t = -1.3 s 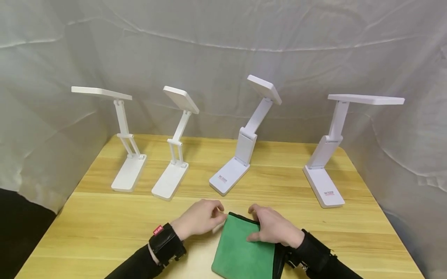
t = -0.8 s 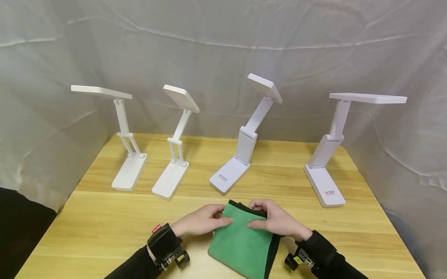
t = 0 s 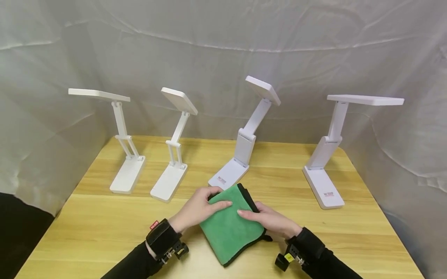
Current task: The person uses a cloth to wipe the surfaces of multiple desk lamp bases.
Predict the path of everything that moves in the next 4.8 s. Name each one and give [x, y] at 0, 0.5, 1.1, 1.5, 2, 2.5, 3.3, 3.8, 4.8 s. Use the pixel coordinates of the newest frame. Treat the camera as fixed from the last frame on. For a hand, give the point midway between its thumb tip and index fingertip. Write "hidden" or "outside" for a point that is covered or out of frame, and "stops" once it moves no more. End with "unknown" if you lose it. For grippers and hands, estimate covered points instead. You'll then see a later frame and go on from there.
green cloth with black trim: [231, 223] [225, 211] [214, 202] [217, 204] [220, 205] [224, 205] [243, 200] [252, 186] [241, 226]
white folding desk lamp: [124, 139] [124, 139] [124, 139] [124, 138] [121, 147] [118, 165] [151, 188] [192, 184] [208, 179]
left hand: [232, 202] [191, 180] [129, 149] [139, 148] [137, 162] [141, 179] [170, 206] [204, 201] [211, 204]
right hand: [239, 212] [235, 203] [222, 195] [227, 197] [229, 197] [233, 197] [252, 193] [260, 189] [235, 234]

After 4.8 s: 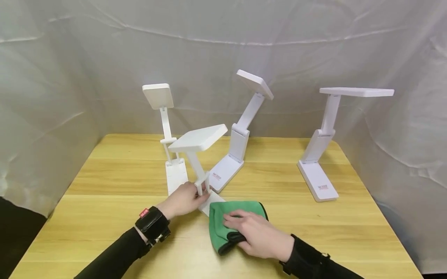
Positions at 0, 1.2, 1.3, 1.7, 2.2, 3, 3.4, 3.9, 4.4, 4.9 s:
green cloth with black trim: [236, 222] [229, 219] [233, 227] [224, 212] [227, 218] [222, 210] [235, 226] [225, 215] [223, 210] [235, 217]
right hand: [230, 230] [226, 229] [231, 236] [221, 221] [224, 225] [218, 217] [233, 233] [223, 223] [220, 216] [233, 225]

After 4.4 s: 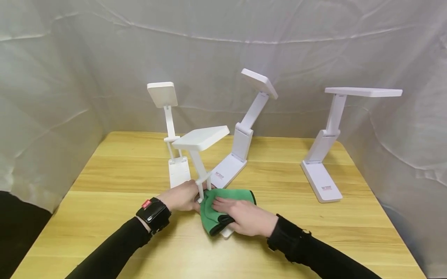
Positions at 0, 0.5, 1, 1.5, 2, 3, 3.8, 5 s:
green cloth with black trim: [226, 209] [238, 217] [233, 222] [229, 211] [237, 221] [228, 210] [227, 209] [238, 219]
right hand: [223, 216] [236, 224] [230, 230] [226, 218] [235, 228] [224, 216] [223, 216] [233, 226]

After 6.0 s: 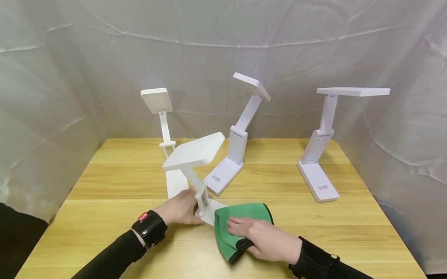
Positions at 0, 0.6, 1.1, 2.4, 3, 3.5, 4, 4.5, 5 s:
green cloth with black trim: [241, 228] [235, 218] [234, 213] [245, 217] [241, 220] [232, 214] [243, 215] [241, 224] [232, 217]
right hand: [236, 235] [234, 227] [229, 221] [241, 223] [240, 229] [229, 223] [240, 222] [239, 230] [228, 228]

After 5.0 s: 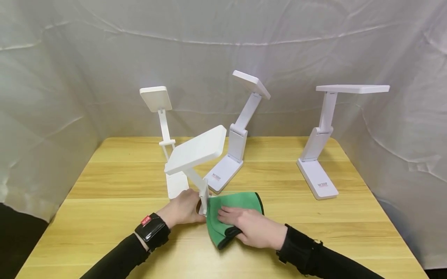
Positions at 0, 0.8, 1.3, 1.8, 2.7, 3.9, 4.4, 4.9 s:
green cloth with black trim: [233, 215] [234, 220] [229, 212] [251, 215] [241, 207] [249, 215] [250, 203] [242, 222]
right hand: [229, 226] [231, 229] [223, 222] [244, 222] [232, 215] [243, 223] [242, 209] [235, 231]

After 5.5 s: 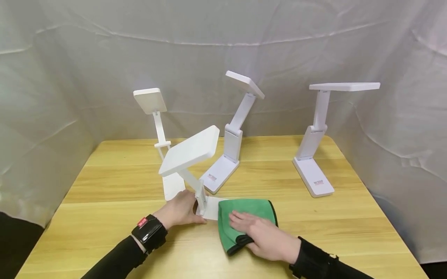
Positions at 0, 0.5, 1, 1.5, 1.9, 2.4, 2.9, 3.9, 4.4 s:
green cloth with black trim: [245, 222] [247, 208] [230, 210] [248, 213] [241, 222] [227, 213] [229, 215] [243, 210] [241, 207]
white folding desk lamp: [198, 186] [197, 186] [198, 186] [196, 185] [195, 179] [195, 178] [198, 179] [215, 174] [216, 174]
left hand: [208, 211] [209, 211] [207, 212] [205, 212] [202, 208] [203, 205] [204, 207] [219, 201] [220, 201]
right hand: [239, 230] [241, 217] [225, 217] [241, 219] [233, 228] [221, 214] [225, 217] [238, 211] [240, 211]

